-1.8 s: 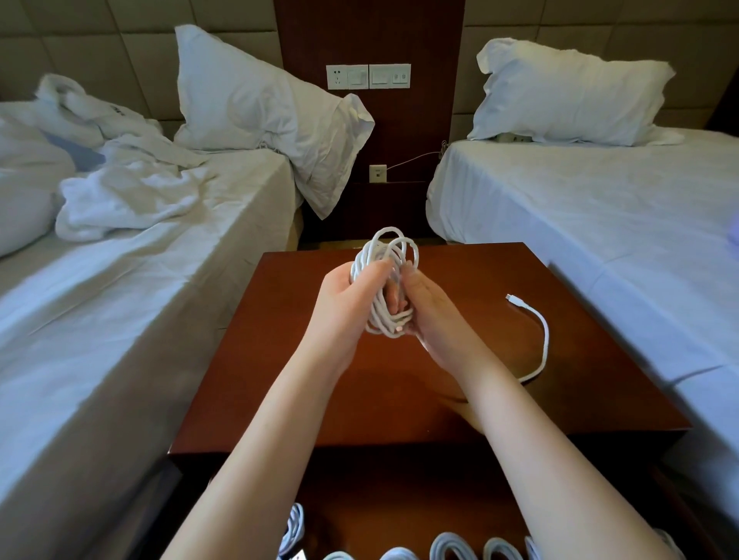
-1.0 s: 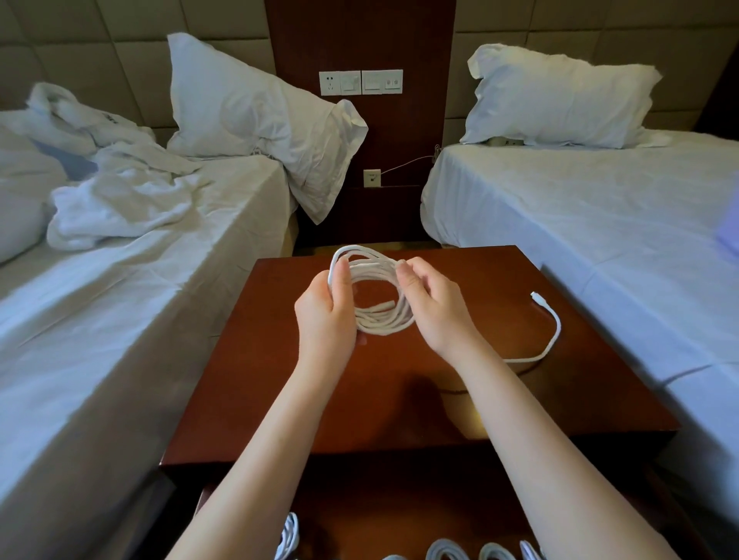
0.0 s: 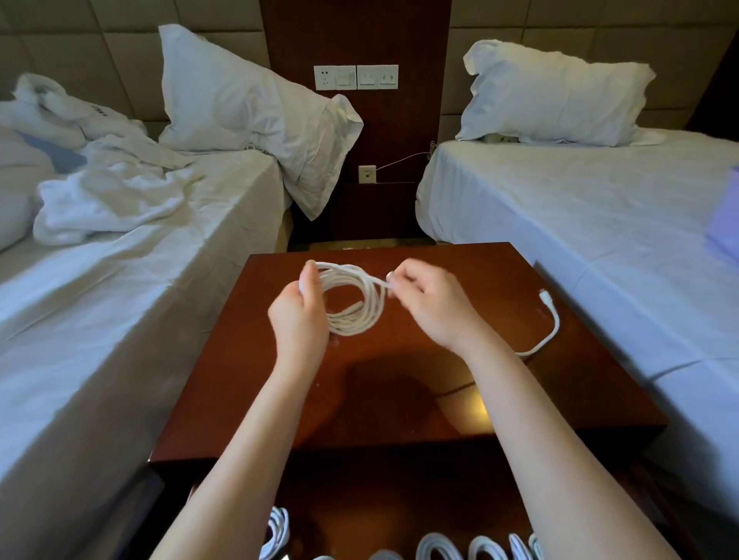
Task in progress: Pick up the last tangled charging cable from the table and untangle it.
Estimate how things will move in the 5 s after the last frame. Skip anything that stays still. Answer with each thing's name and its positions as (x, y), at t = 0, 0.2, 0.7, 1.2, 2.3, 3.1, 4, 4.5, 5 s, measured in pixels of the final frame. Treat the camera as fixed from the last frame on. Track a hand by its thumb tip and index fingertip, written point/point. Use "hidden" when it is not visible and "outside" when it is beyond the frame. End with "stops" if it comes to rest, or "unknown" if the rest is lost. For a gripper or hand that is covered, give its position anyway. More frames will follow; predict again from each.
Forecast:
white charging cable: (351, 298) (296, 288) (318, 264) (409, 345) (316, 274) (359, 305) (359, 345) (363, 339) (362, 329)
left hand: (307, 259)/(324, 299) (238, 259)/(271, 296) (258, 231)/(301, 250) (408, 294)/(408, 321) (264, 241)/(285, 283) (335, 250)/(345, 277) (367, 289)/(345, 320) (360, 286)/(339, 321) (347, 280)/(332, 318)
right hand: (391, 273)/(392, 298) (364, 319)/(369, 350) (374, 304)/(396, 338) (403, 274)/(419, 305) (324, 312)/(327, 341) (356, 329)/(355, 334) (386, 293)/(369, 308) (386, 298)/(374, 304) (363, 302)/(362, 303)

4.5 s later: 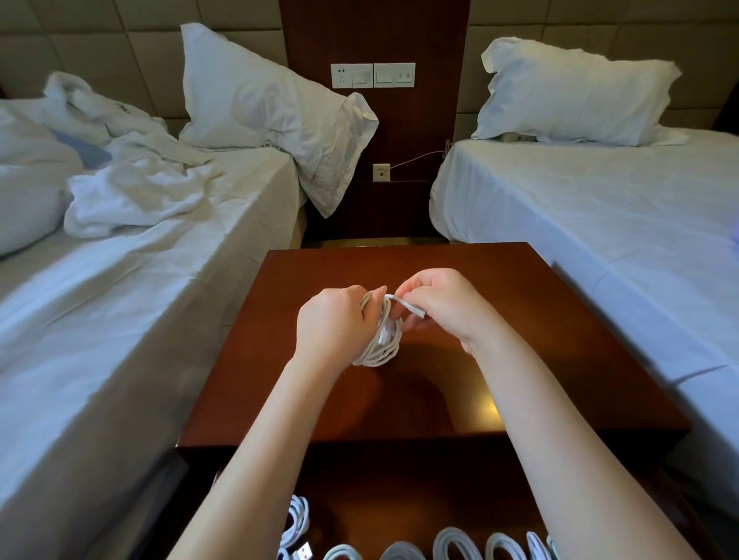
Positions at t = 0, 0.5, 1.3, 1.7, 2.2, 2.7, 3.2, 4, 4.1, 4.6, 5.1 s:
white charging cable: (382, 335) (382, 325) (385, 317) (388, 316) (386, 310) (377, 295) (381, 300) (383, 305) (383, 303) (385, 306) (392, 297)
left hand: (380, 283)/(359, 317) (367, 277)/(353, 314) (366, 276)/(372, 311) (369, 278)/(375, 311) (365, 272)/(369, 301) (350, 261)/(362, 293) (363, 270)/(372, 274) (370, 278)/(379, 274) (371, 277)/(380, 270) (369, 279)/(378, 277) (380, 275)/(385, 273)
right hand: (405, 295)/(393, 301) (384, 299)/(382, 300) (386, 298)/(391, 295) (389, 298)/(401, 297) (387, 296)/(398, 292) (402, 285)/(394, 283) (384, 289)/(391, 290) (385, 289)/(389, 284) (389, 286)/(393, 282) (388, 288)/(390, 285) (397, 279)/(402, 271)

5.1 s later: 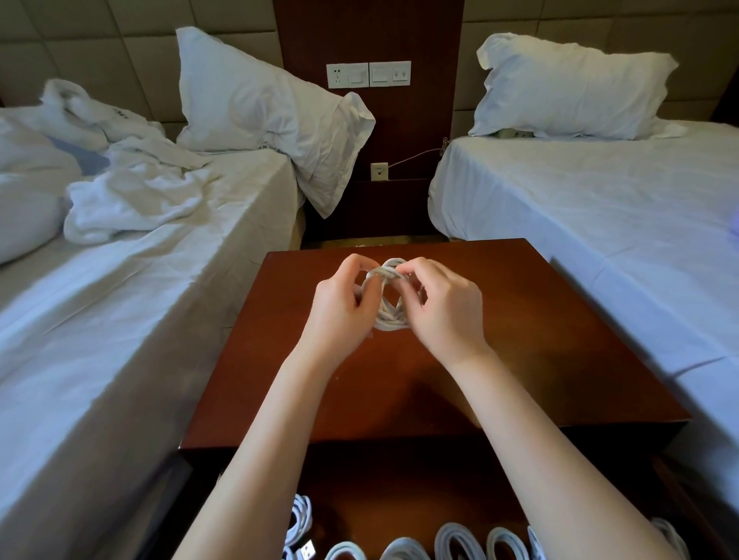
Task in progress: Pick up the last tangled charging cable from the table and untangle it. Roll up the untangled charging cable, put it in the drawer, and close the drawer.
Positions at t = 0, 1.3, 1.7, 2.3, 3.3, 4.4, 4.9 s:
white charging cable: (389, 296) (392, 317) (379, 302) (382, 317) (374, 381) (378, 515) (374, 523)
left hand: (377, 274)/(382, 272) (367, 285)/(378, 283) (352, 277)/(365, 266) (365, 288)/(373, 285) (341, 334)/(352, 335) (350, 453)/(341, 440) (342, 455)/(337, 464)
right hand: (394, 278)/(399, 270) (410, 275)/(406, 273) (387, 287)/(387, 288) (373, 315)/(384, 313) (388, 340)/(383, 346) (385, 452)/(393, 456) (382, 478)/(385, 435)

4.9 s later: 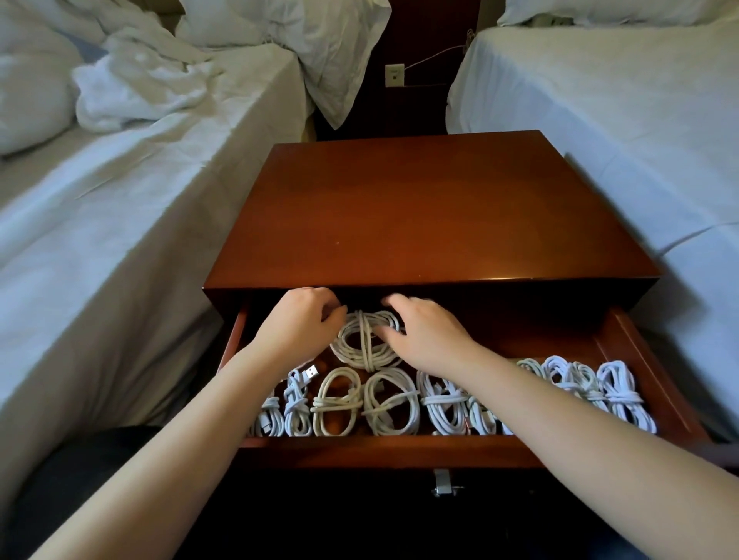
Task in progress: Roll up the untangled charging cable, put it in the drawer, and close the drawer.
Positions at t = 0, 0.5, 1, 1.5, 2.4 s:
white charging cable: (365, 339) (361, 349) (362, 362) (362, 362) hidden
dark wooden drawer: (441, 410) (441, 410) (439, 410) (431, 370) (415, 312)
left hand: (342, 303)/(337, 312) (343, 308)/(336, 324) (336, 375)/(330, 387) (337, 327)/(329, 342) (352, 293)/(325, 270)
right hand: (375, 321)/(381, 294) (366, 329)/(369, 334) (360, 446)/(362, 400) (367, 377)/(374, 375) (418, 294)/(439, 266)

